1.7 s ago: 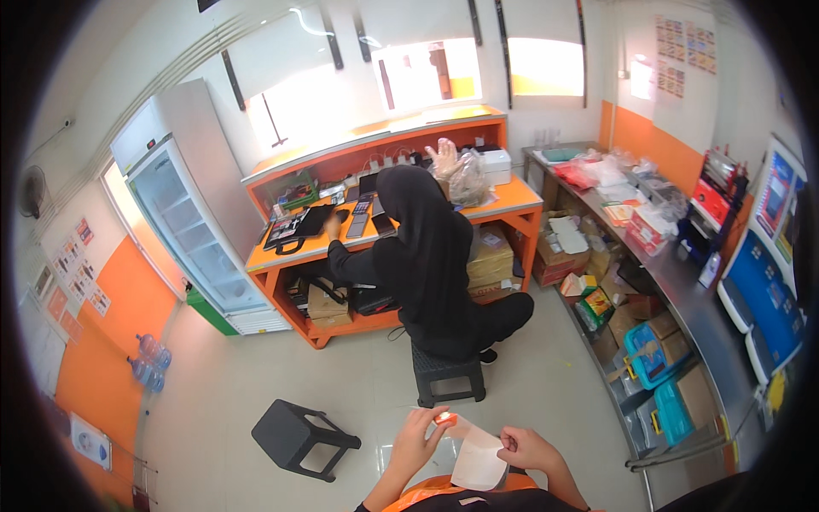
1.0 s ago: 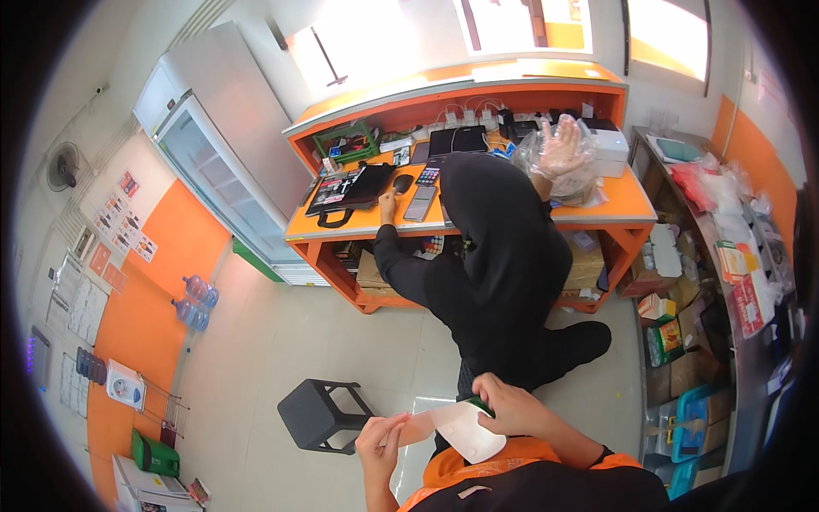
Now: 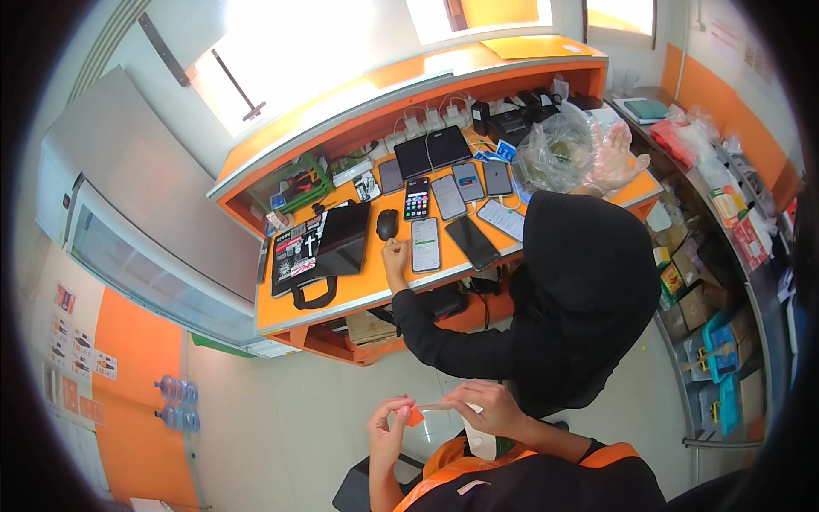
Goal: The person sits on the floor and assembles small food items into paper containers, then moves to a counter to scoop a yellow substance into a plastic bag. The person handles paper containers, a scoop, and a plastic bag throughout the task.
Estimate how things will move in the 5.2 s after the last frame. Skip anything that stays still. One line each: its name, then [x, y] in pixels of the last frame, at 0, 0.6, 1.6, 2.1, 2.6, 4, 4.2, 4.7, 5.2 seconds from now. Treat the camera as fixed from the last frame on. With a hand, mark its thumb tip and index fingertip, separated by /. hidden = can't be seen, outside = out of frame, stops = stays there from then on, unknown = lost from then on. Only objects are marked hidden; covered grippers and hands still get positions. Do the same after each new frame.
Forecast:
flat white and orange paper container: [461, 422] [468, 416] [424, 422] [426, 418] [477, 420] [711, 361] [716, 304] [707, 229] [688, 196]
left hand: [407, 407]/[414, 403] [423, 408]/[420, 401] [411, 403]/[409, 401] [429, 407]/[419, 412] [494, 409]/[484, 414] [737, 359]/[737, 357] [743, 302]/[743, 300] [721, 218]/[719, 219] [703, 181]/[702, 178]
right hand: [452, 403]/[450, 401] [454, 400]/[455, 397] [444, 407]/[443, 400] [448, 403]/[449, 398] [521, 400]/[523, 396] [744, 352]/[745, 350] [748, 298]/[748, 293] [730, 218]/[729, 216] [708, 174]/[707, 173]

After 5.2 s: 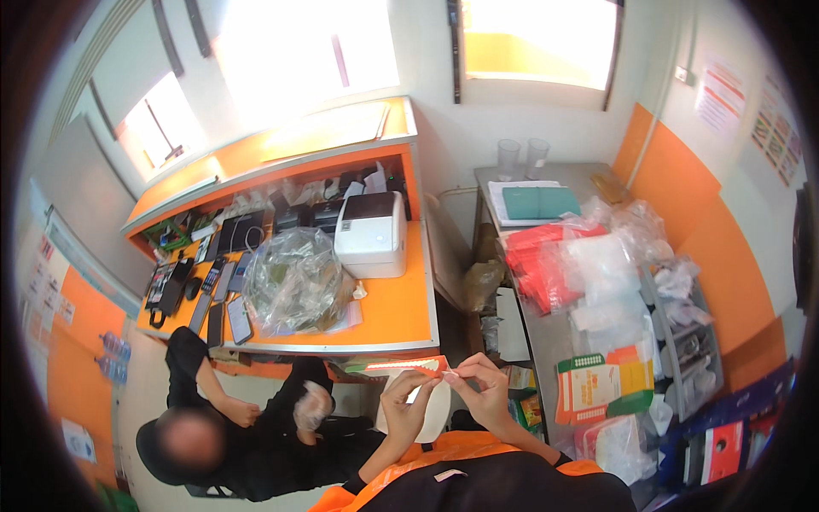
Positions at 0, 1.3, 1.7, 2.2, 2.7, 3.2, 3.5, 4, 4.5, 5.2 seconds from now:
flat white and orange paper container: [412, 384] [565, 304] [618, 302] [605, 290] [605, 290] hidden hidden hidden hidden hidden
long printed receipt: hidden hidden [329, 220] [329, 220] [335, 221] [335, 217] [339, 211] [338, 209] [335, 200] [325, 209]
left hand: [434, 383]/[434, 378] [422, 388]/[423, 376] [377, 377]/[378, 369] [339, 326]/[345, 320] [352, 348]/[358, 358] [145, 288]/[117, 279] [109, 328]/[74, 328] [188, 505]/outside unknown
right hand: [448, 378]/[449, 374] [606, 284]/[605, 287] [657, 291]/[663, 296] [466, 202]/[466, 192] [337, 227]/[334, 205] [341, 225]/[330, 198] [342, 221]/[333, 198] [347, 205]/[340, 196] [335, 195]/[325, 180] [326, 205]/[322, 198]

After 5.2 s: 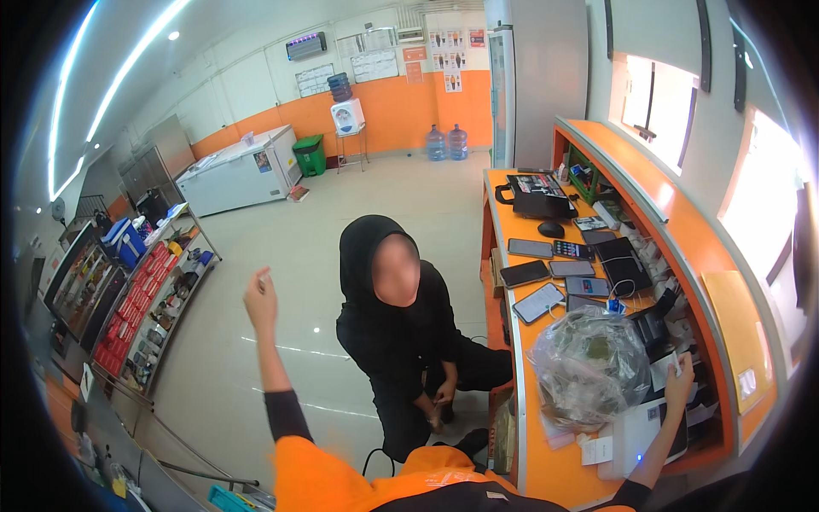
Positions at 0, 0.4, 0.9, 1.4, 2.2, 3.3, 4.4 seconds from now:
long printed receipt: [668, 370] [658, 386] [656, 387] [650, 381] [651, 384] [657, 390] [648, 388]
left hand: [270, 275]/[272, 271] [482, 388]/[488, 380] [338, 294]/[298, 281] [278, 326]/[285, 303] [459, 388]/[449, 367] [629, 384]/[651, 367] [628, 381]/[654, 361]
right hand: [672, 370]/[679, 363] [657, 390]/[660, 380] [655, 399]/[654, 393] [650, 390]/[650, 385] [644, 401]/[647, 387] [651, 415]/[651, 405] [644, 412]/[639, 403]

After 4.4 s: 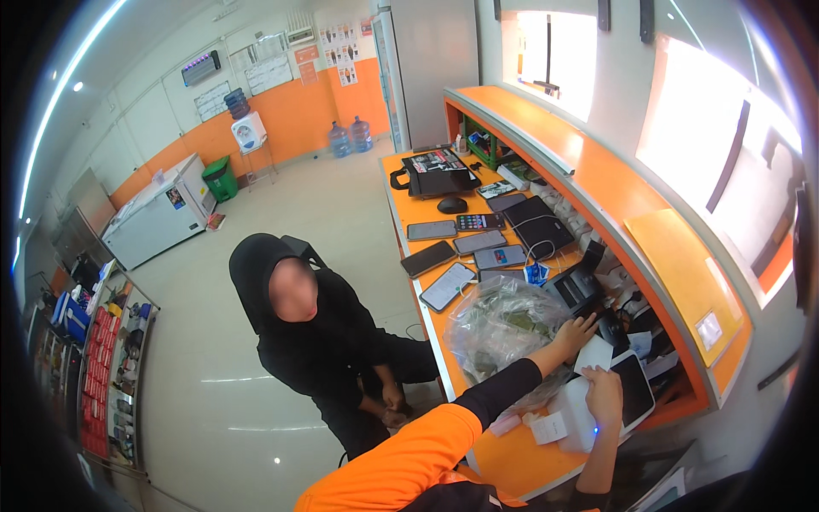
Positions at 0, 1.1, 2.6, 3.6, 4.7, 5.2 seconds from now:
long printed receipt: [594, 356] [558, 439] [453, 450] [445, 466] [144, 285] [153, 282]
left hand: [575, 346]/[599, 322] [187, 364]/[166, 344] [411, 457]/[420, 454] [430, 462]/[431, 449] [151, 319]/[143, 312] [148, 316]/[146, 310]
right hand: [595, 382]/[587, 373] [564, 461]/[559, 453] [497, 440]/[491, 444] [443, 466]/[449, 461] [513, 430]/[515, 436] [511, 434]/[513, 438]

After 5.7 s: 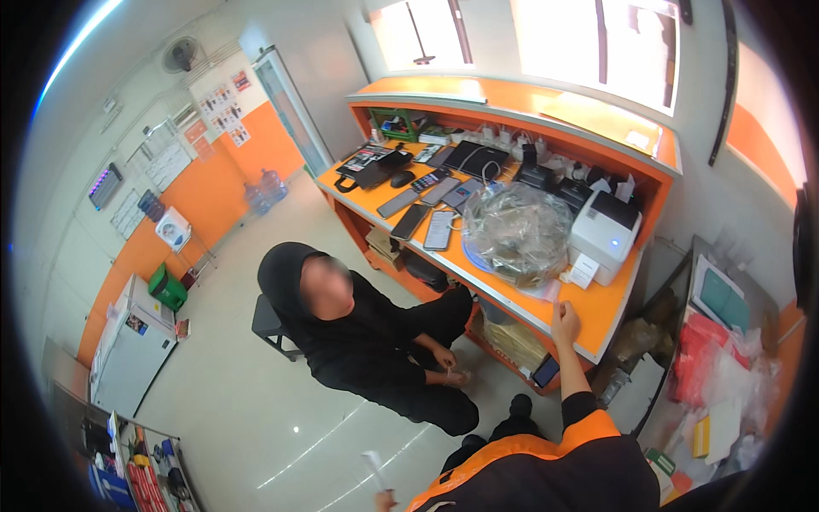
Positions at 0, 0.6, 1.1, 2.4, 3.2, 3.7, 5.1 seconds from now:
long printed receipt: [375, 470] [237, 450] [162, 481] [373, 492] outside [394, 503] [423, 439]
small white printed label: [584, 270] [584, 270] [582, 266] [588, 268] [578, 259] [557, 280] hidden
left hand: [392, 482]/[387, 481] [274, 460]/[266, 459] [197, 488]/[188, 489] [402, 497]/[406, 496] [410, 502]/[416, 503] [403, 504]/[410, 505] [445, 448]/[433, 445]
right hand: [558, 300]/[562, 309] [602, 244]/[610, 252] [597, 249]/[599, 256] [597, 250]/[598, 255] [584, 245]/[588, 249] [561, 277]/[556, 272] [427, 433]/[427, 430]

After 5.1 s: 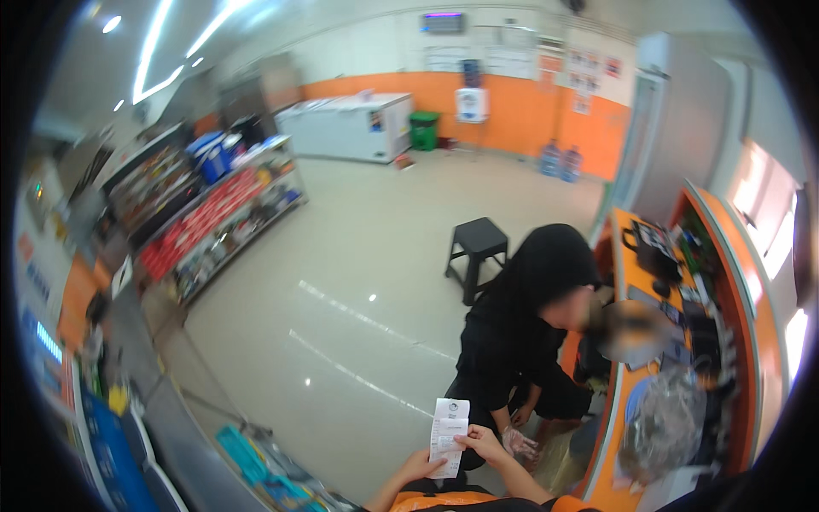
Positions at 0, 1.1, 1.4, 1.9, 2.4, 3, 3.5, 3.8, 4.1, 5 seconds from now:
long printed receipt: [448, 436] [266, 397] [231, 383] [171, 350] [148, 367] [140, 378] [133, 374] stops
thin clear plastic bag: hidden hidden hidden hidden hidden hidden [92, 387] [98, 369] [119, 348] [123, 336]
left hand: [444, 458]/[442, 446] [260, 389]/[265, 389] [218, 377]/[229, 373] [160, 351]/[164, 348] [144, 363]/[137, 369] [139, 370]/[135, 381] [131, 369]/[130, 380] [126, 354]/[127, 365] [123, 347]/[128, 365] [127, 326]/[121, 324]
right hand: [455, 437]/[457, 436] [270, 391]/[274, 390] [232, 376]/[235, 375] [180, 346]/[183, 345] [157, 363]/[159, 361] [124, 369]/[120, 368] [94, 386]/[92, 386] [101, 358]/[100, 363] [113, 332]/[114, 337] [130, 327]/[130, 333]

